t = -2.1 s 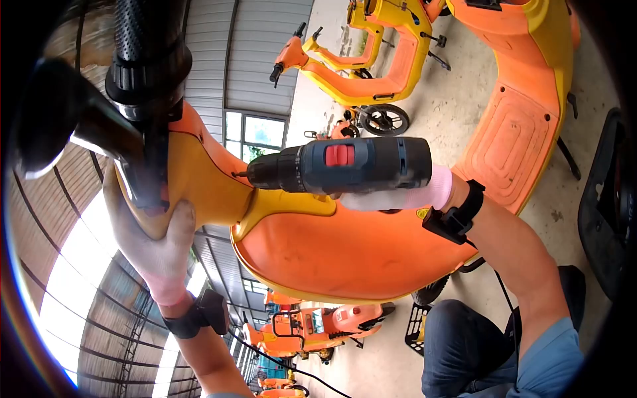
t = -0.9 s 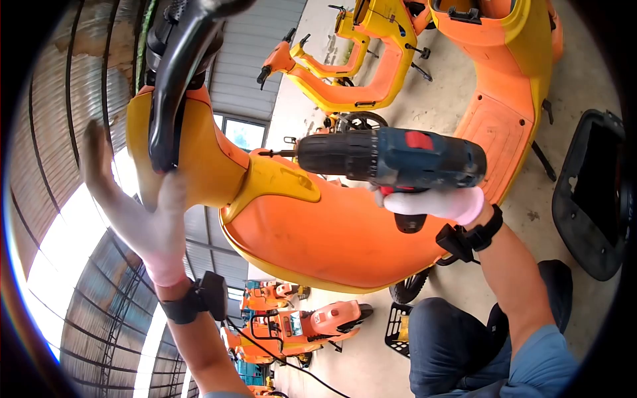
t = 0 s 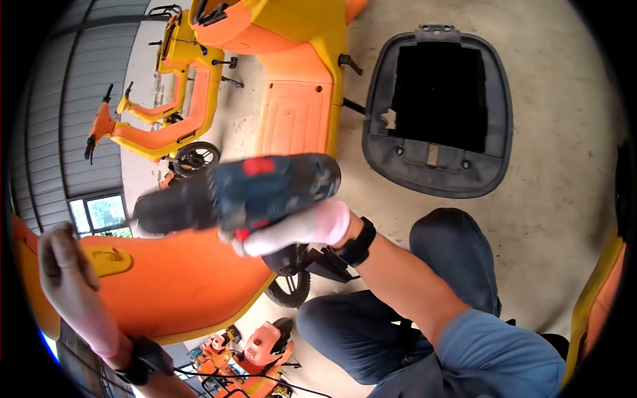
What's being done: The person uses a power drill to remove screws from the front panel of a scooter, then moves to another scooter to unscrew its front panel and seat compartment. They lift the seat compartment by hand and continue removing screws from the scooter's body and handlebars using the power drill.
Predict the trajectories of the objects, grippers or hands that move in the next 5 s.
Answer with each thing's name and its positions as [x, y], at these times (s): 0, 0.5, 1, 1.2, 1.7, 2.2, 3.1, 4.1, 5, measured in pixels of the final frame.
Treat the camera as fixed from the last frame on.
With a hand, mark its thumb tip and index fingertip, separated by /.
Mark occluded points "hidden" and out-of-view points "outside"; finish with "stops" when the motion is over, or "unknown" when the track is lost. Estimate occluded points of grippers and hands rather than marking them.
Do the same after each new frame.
blue and black cordless drill: [249, 194] [244, 155] [135, 180] [104, 189] [93, 200] [91, 200] [85, 199] [88, 196] hidden
left hand: [57, 228]/[67, 221] [376, 157]/[326, 77] unknown
right hand: [247, 246]/[228, 231] [286, 183]/[265, 164] [142, 235]/[123, 217] [102, 237]/[101, 241] [94, 246]/[92, 250] [90, 241]/[91, 254] [84, 217]/[92, 247] [91, 220]/[99, 247] unknown

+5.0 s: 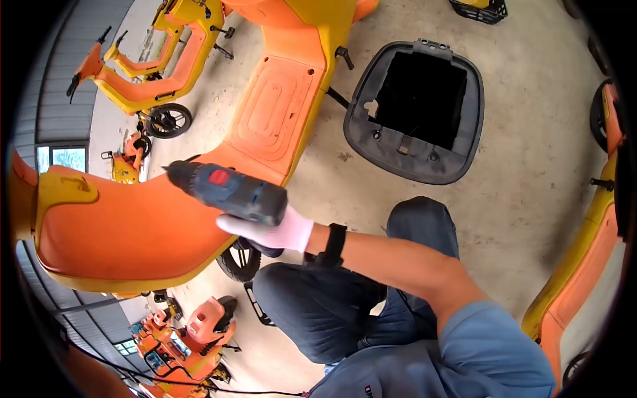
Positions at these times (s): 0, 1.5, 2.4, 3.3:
blue and black cordless drill: hidden [468, 131] [335, 150] [293, 131]

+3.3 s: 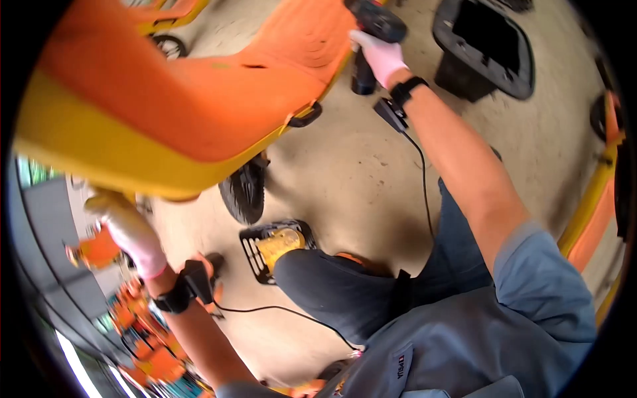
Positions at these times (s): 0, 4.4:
blue and black cordless drill: [376, 22] [341, 166]
right hand: [352, 33]/[352, 35] [321, 179]/[318, 175]

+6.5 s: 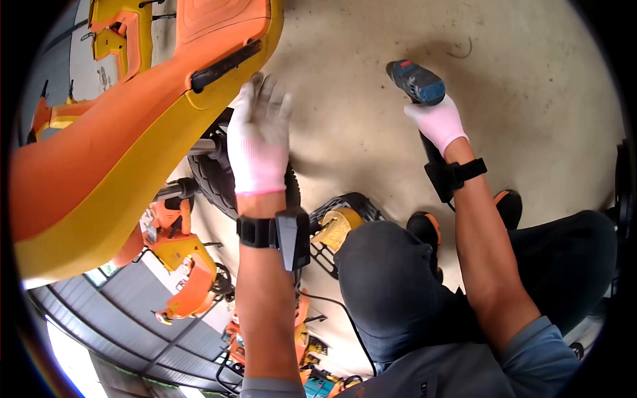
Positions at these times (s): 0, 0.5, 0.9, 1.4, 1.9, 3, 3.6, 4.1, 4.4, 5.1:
blue and black cordless drill: [418, 84] [425, 80] [426, 82] [464, 80] [493, 64] hidden hidden hidden hidden hidden
left hand: [242, 89]/[254, 76] [233, 66]/[240, 57] [291, 90]/[304, 100] unknown
right hand: [413, 100]/[414, 103] [437, 94]/[440, 93] [440, 96]/[443, 96] [476, 98]/[477, 97] [475, 79]/[474, 84] unknown

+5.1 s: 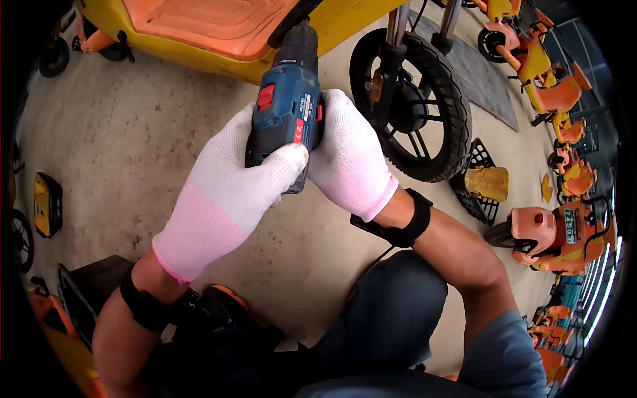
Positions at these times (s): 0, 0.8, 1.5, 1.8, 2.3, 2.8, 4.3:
blue and black cordless drill: [286, 109] [290, 101] [293, 100] [290, 108] [305, 111] [303, 115] [307, 137]
left hand: [301, 150]/[287, 121] [304, 148]/[282, 97] [312, 134]/[293, 97] [293, 124]/[290, 113] [303, 117]/[312, 123] [289, 114]/[305, 118] [283, 130]/[291, 128]
right hand: [295, 141]/[320, 111] [271, 129]/[290, 108] [282, 132]/[304, 110] [306, 134]/[329, 111] [330, 140]/[342, 101] [336, 138]/[344, 99] [333, 158]/[346, 123]

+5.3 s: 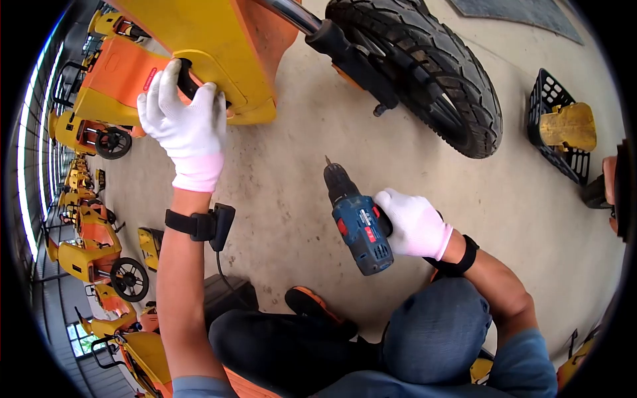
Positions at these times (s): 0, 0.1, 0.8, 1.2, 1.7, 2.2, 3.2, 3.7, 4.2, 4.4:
blue and black cordless drill: [358, 224] [362, 222] [375, 212] [331, 208] [70, 105] hidden hidden hidden hidden hidden
left hand: [216, 91]/[211, 83] [215, 90]/[211, 85] [116, 300]/[118, 301] [140, 302]/[135, 298] unknown
right hand: [379, 226]/[379, 205] [381, 226]/[382, 204] [384, 219]/[380, 205] [344, 216]/[329, 195] [82, 272]/[99, 156] unknown

